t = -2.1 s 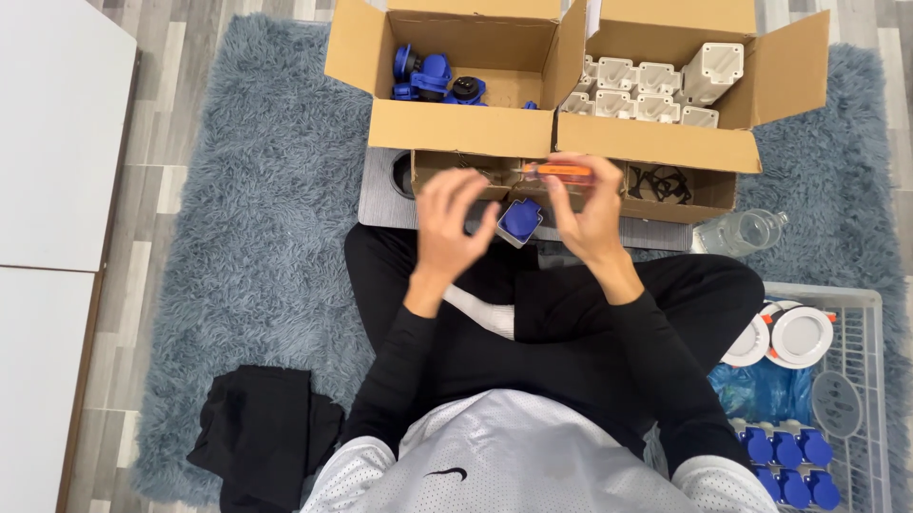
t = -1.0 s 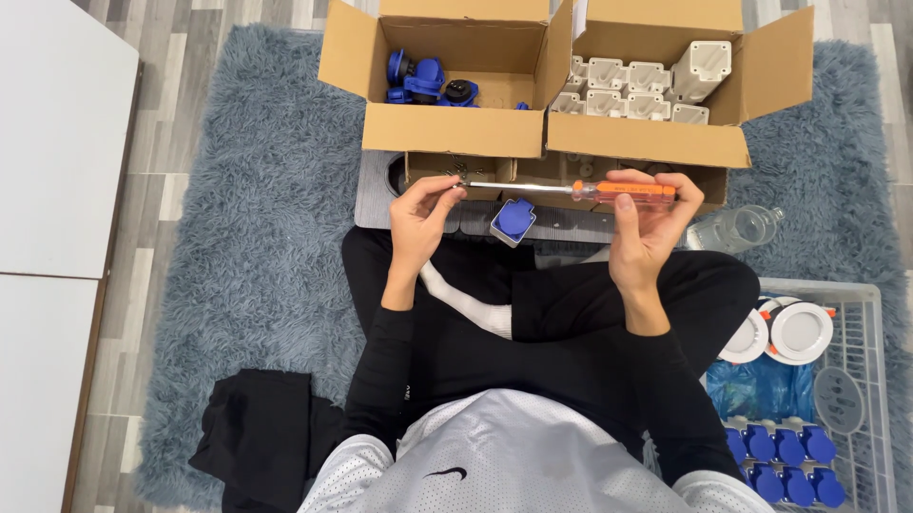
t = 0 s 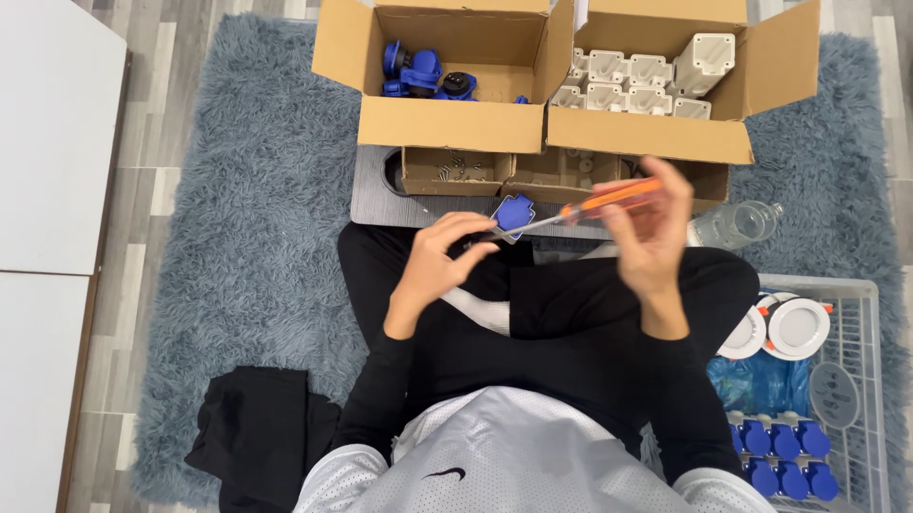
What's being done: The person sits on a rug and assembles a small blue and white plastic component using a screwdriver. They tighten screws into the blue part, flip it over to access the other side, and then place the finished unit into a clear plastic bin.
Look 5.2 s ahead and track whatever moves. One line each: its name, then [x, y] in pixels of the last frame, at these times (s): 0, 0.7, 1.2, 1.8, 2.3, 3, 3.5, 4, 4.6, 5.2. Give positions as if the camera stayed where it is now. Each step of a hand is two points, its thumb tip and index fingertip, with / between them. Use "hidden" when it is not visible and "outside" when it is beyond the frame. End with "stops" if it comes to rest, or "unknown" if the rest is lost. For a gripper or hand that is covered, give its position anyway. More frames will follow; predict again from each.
orange-handled screwdriver: [573, 212] [499, 227] [448, 199] [490, 184] [492, 179] [488, 177] [496, 183] [499, 182] [503, 180] [498, 189]
left hand: [496, 244]/[496, 226] [499, 245]/[498, 214] [449, 204]/[405, 168] [512, 194]/[487, 151] [503, 178]/[509, 141] [507, 182]/[501, 143] [511, 193]/[506, 147] [505, 187]/[516, 153] [507, 188]/[513, 152] [499, 189]/[517, 157]
right hand: [606, 206]/[645, 161] [515, 246]/[531, 205] [498, 238]/[513, 212] stops

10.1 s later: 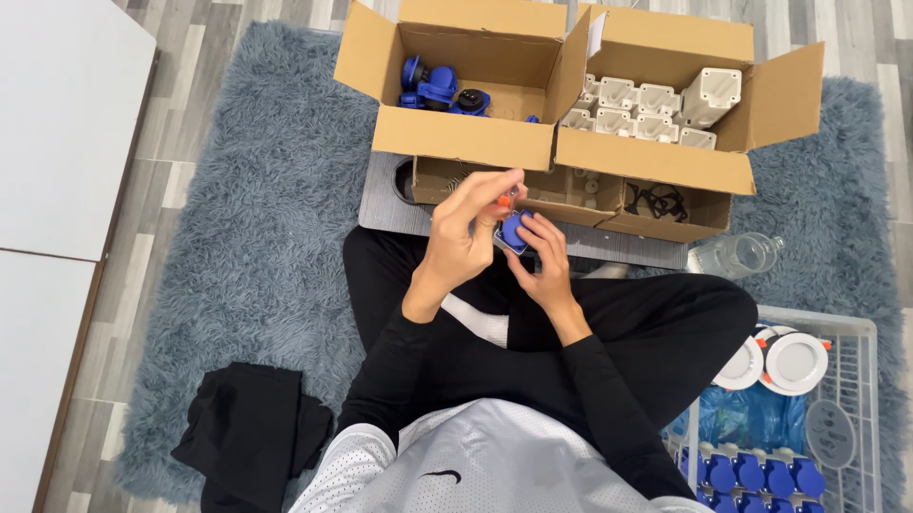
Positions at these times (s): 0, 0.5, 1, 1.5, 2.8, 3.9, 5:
orange-handled screwdriver: [508, 198] [512, 198] [485, 197] [411, 177] [402, 217] [433, 248] [415, 238]
small metal screw: hidden hidden hidden hidden [516, 214] [533, 258] [491, 255]
left hand: [511, 204]/[523, 173] [519, 209]/[528, 171] [504, 203]/[493, 157] [418, 177]/[369, 158] [388, 214]/[311, 208] [421, 242]/[355, 221] [417, 237]/[344, 204]
right hand: [504, 248]/[517, 227] [504, 248]/[517, 228] [504, 249]/[516, 227] [501, 246]/[514, 225] [519, 247]/[533, 217] [537, 265]/[541, 260] [515, 260]/[504, 230]

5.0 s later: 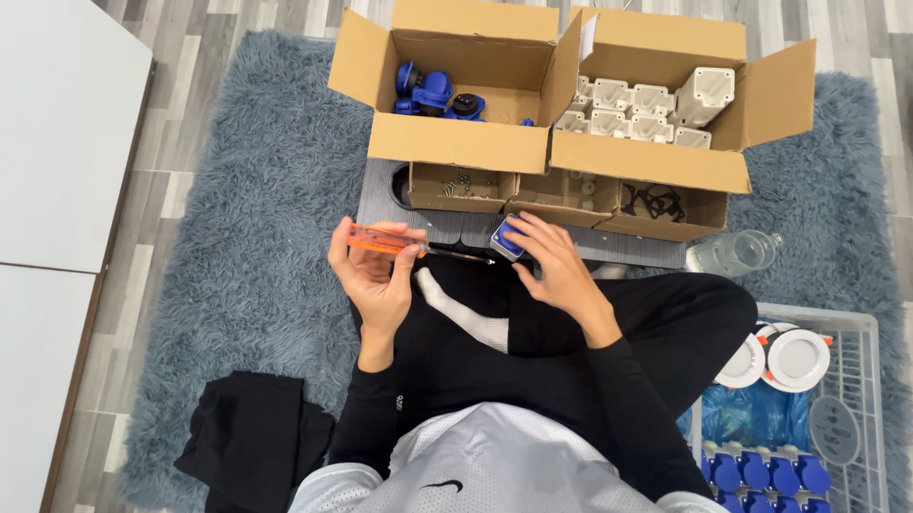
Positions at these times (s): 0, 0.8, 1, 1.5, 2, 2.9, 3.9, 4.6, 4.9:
orange-handled screwdriver: [414, 247] [418, 232] [420, 223] [460, 211] [495, 211] [495, 222] stops
left hand: [416, 245]/[343, 214] [433, 232]/[365, 194] [439, 225]/[375, 186] [481, 220]/[445, 178] [503, 221]/[502, 185] [510, 228]/[506, 189] [512, 235]/[512, 196] [504, 229]/[515, 194] [515, 236]/[512, 194]
right hand: [514, 265]/[503, 236] [497, 251]/[502, 224] stops

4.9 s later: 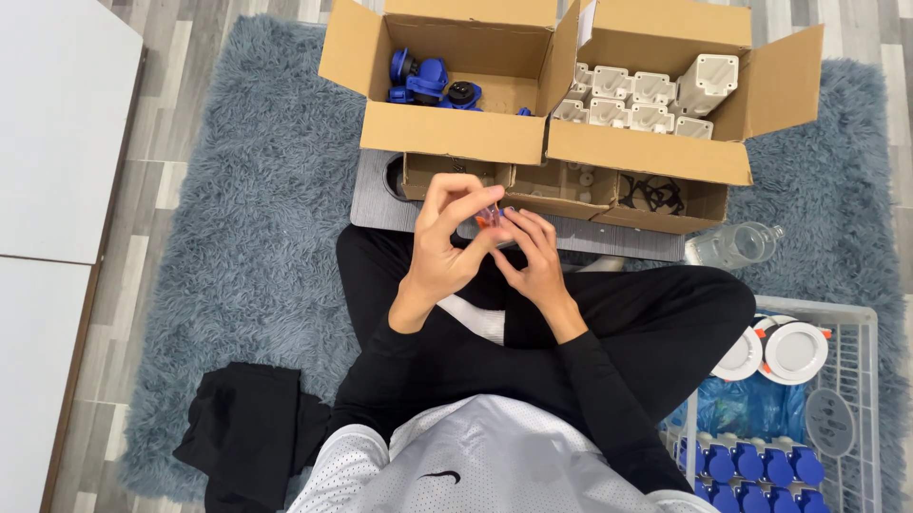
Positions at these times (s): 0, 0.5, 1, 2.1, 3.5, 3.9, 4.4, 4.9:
left hand: [504, 227]/[501, 185] [502, 223]/[498, 183] [504, 224]/[499, 186] [496, 217]/[499, 181] [488, 215]/[503, 180] [496, 218]/[499, 181] [486, 216]/[496, 180] [487, 217]/[495, 179]

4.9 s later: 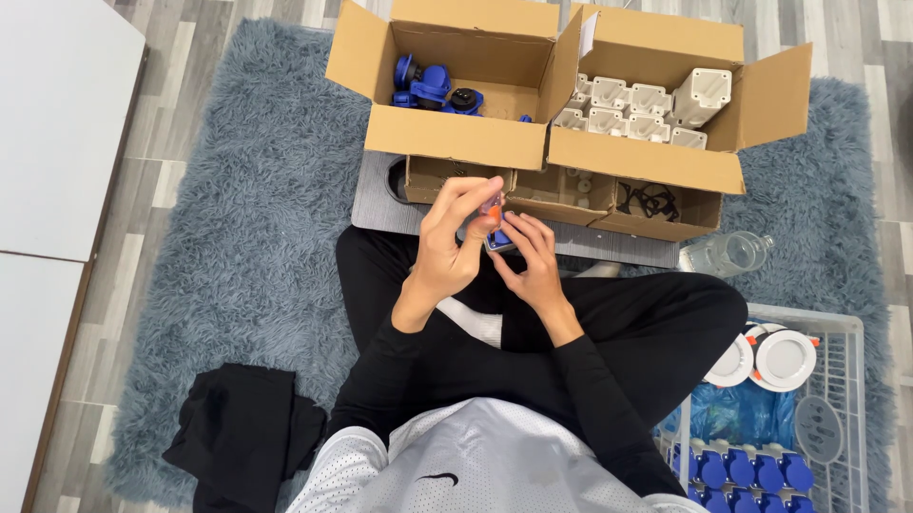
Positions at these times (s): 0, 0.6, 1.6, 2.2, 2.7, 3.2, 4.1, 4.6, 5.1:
orange-handled screwdriver: [491, 211] [492, 214] [499, 224] [511, 373] [516, 404] [504, 399] stops
blue and white plastic socket unit: [501, 237] [501, 236] [502, 235] [501, 232] [502, 230] [514, 273] [514, 310] [510, 305] [509, 315]
left hand: [492, 217]/[501, 180] [491, 217]/[505, 181] [518, 234]/[518, 189] [533, 398]/[563, 356] [540, 416]/[557, 392] [475, 282]/[493, 280] [498, 315]/[505, 280] [505, 329]/[506, 284] [492, 300]/[511, 292]
right hand: [490, 250]/[501, 222] [491, 251]/[501, 223] [492, 251]/[504, 227] [494, 244]/[509, 216] [484, 245]/[514, 209] [506, 291]/[534, 245] [505, 327]/[517, 279] [513, 323]/[522, 277] [508, 336]/[513, 288]

